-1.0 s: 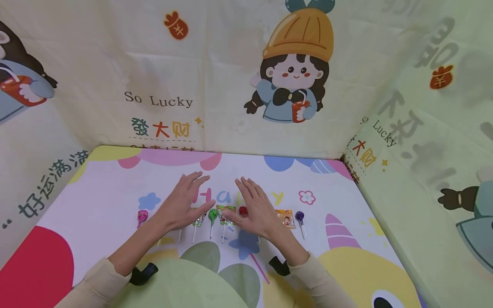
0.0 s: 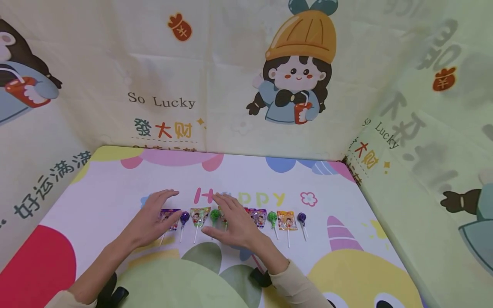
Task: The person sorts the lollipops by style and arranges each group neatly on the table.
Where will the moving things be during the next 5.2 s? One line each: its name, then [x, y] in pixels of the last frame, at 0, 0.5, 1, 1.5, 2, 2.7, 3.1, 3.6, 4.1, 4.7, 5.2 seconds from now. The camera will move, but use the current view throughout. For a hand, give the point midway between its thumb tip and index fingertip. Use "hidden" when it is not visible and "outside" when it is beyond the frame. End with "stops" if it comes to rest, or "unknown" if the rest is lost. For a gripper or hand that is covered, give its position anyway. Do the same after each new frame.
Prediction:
purple flat-wrapped lollipop: [172, 217] [172, 217] [172, 217] [170, 218] [171, 218] [170, 214] [170, 205] [176, 189] [181, 180] stops
left hand: [177, 206] [163, 218] [164, 222] [168, 224] [167, 226] [167, 222] [168, 212] [174, 194] [178, 185] stops
right hand: [206, 214] [197, 218] [196, 220] stops

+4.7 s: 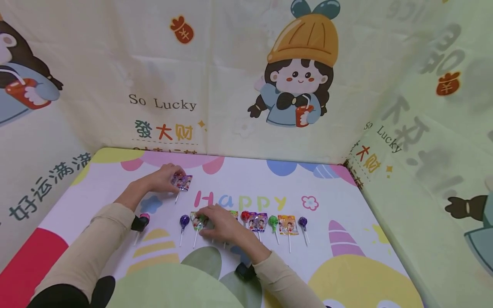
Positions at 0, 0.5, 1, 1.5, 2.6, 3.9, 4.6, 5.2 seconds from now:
light green flat-wrapped lollipop: [198, 220] [198, 220] [198, 220] [199, 219] [200, 209] [200, 186] stops
right hand: [195, 226] [195, 226] [196, 225] [195, 225] [197, 214] [196, 190] [197, 187] [197, 186]

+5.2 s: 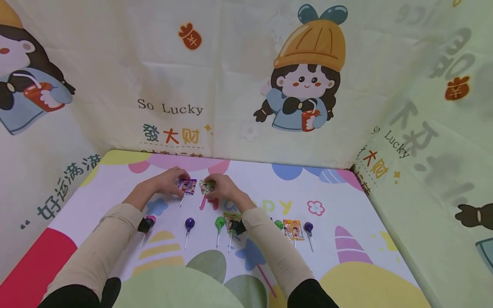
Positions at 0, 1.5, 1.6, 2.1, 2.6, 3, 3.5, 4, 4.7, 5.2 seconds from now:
right hand: [203, 189] [206, 190] [206, 190] [209, 195] [214, 206] [218, 212] [227, 218] [230, 224] stops

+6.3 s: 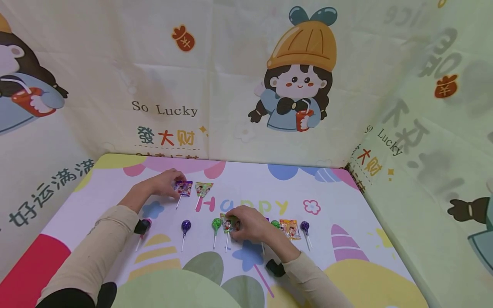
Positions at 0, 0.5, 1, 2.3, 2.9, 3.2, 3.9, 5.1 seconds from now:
green flat-wrapped lollipop: [230, 223] [230, 223] [232, 222] [235, 211] [232, 199] [228, 195] [224, 191] [224, 190]
right hand: [227, 228] [227, 226] [229, 227] [230, 215] [227, 202] [224, 198] [221, 192] [221, 192]

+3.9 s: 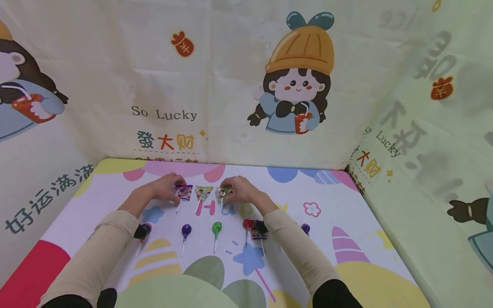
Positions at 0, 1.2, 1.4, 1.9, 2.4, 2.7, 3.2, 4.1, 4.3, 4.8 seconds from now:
right hand: [221, 195] [221, 195] [222, 196] [224, 196] [225, 199] [228, 201] [233, 207] [246, 216] [248, 219] [253, 224]

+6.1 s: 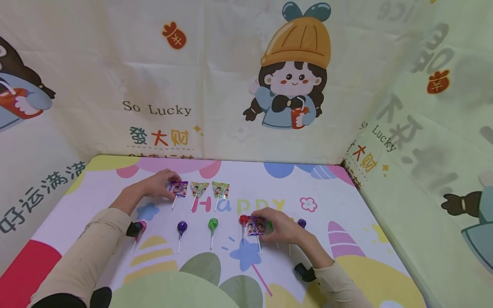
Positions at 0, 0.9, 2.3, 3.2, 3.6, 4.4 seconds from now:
purple flat-wrapped lollipop: [257, 225] [256, 223] [255, 207] [246, 194] [242, 192] [240, 191]
right hand: [256, 229] [256, 226] [255, 212] [244, 199] [240, 196] [237, 194]

